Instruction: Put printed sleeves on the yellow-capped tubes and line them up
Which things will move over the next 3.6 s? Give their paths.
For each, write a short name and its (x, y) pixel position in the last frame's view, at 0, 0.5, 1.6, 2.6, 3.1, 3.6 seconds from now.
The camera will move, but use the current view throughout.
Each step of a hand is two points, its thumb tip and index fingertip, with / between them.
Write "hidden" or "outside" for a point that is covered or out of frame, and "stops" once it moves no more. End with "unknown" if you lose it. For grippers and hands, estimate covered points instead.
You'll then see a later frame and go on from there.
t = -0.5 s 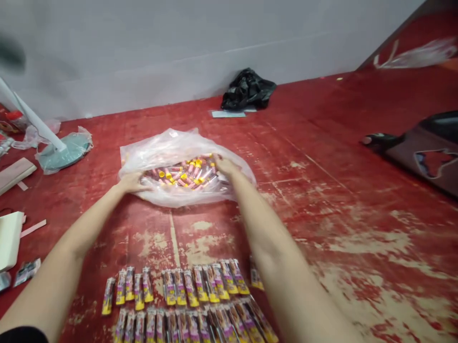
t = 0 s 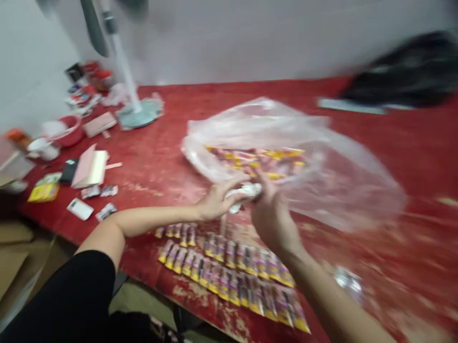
crumpled white wrapper: (244, 193) (152, 169) (152, 169) (152, 169) (152, 169) hidden
small stack of printed sleeves: (109, 191) (102, 202) (132, 260) (170, 296) (182, 307) outside
left hand: (241, 192)/(247, 178) (104, 195)/(109, 195) (135, 264)/(141, 263) (176, 278)/(190, 271) (188, 307)/(195, 302) outside/(222, 290)

